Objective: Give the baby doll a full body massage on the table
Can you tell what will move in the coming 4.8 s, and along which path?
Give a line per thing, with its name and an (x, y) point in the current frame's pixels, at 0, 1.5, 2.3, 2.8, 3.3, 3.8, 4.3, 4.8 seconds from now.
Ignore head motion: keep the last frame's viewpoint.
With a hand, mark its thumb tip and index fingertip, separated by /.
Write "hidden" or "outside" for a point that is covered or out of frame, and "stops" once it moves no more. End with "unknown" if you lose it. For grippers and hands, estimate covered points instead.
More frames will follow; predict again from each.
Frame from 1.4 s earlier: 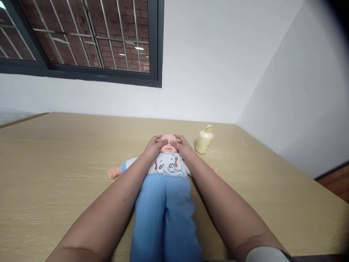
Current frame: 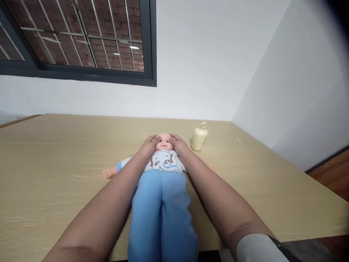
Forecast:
left hand: (162, 137)/(161, 137) (162, 138)/(160, 137) (163, 139)/(159, 137) (160, 138)/(160, 137) (163, 138)/(160, 136) (161, 139)/(161, 136) (165, 148)/(161, 135) (161, 146)/(159, 135)

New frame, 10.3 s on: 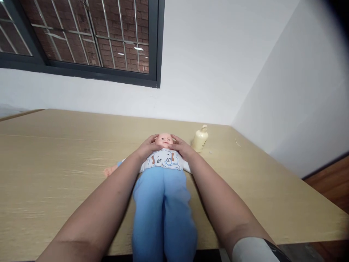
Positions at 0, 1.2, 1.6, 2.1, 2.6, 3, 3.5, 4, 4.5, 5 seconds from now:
left hand: (163, 147)/(161, 136) (161, 140)/(160, 136) (158, 132)/(156, 131) (196, 121)/(199, 127) (194, 123)/(198, 126) (166, 121)/(172, 122) (150, 118)/(161, 119) (158, 119)/(168, 121) (152, 117)/(165, 118) (144, 114)/(158, 116)
right hand: (168, 147)/(169, 135) (171, 144)/(169, 136) (199, 126)/(196, 120) (205, 132)/(203, 121) (204, 132)/(203, 122) (194, 127)/(199, 119) (152, 148)/(153, 131) (157, 142)/(161, 127) (149, 151)/(152, 124) (150, 149)/(150, 131)

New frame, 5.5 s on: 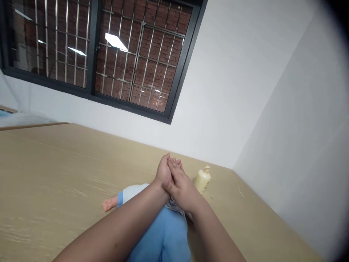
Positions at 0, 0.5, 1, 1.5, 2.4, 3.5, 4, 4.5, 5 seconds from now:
left hand: (169, 153)/(177, 157) (159, 149)/(169, 152) (156, 146)/(166, 149) (161, 149)/(172, 152) (159, 145)/(173, 147) (160, 189)/(162, 183) (173, 235)/(185, 226) (162, 191)/(165, 184) (158, 188)/(157, 194)
right hand: (162, 181)/(168, 159) (155, 194)/(161, 163) (158, 185)/(163, 164) (155, 191)/(164, 160) (157, 190)/(165, 158) (164, 210)/(161, 192) (180, 191)/(177, 193) (180, 192)/(175, 191) (166, 232)/(158, 217)

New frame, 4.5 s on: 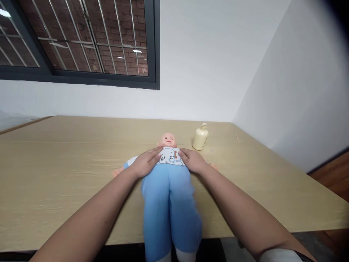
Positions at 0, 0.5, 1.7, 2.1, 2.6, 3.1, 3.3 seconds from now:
left hand: (162, 155)/(165, 149) (158, 153)/(160, 158) (178, 186)/(186, 173) (159, 154)/(162, 152) (157, 153)/(160, 156) (158, 154)/(161, 151) (158, 153)/(160, 151)
right hand: (179, 152)/(176, 152) (168, 183)/(160, 175) (178, 152)/(182, 158) (179, 152)/(181, 157) (158, 212)/(148, 197) (172, 162)/(169, 151) (178, 153)/(176, 150)

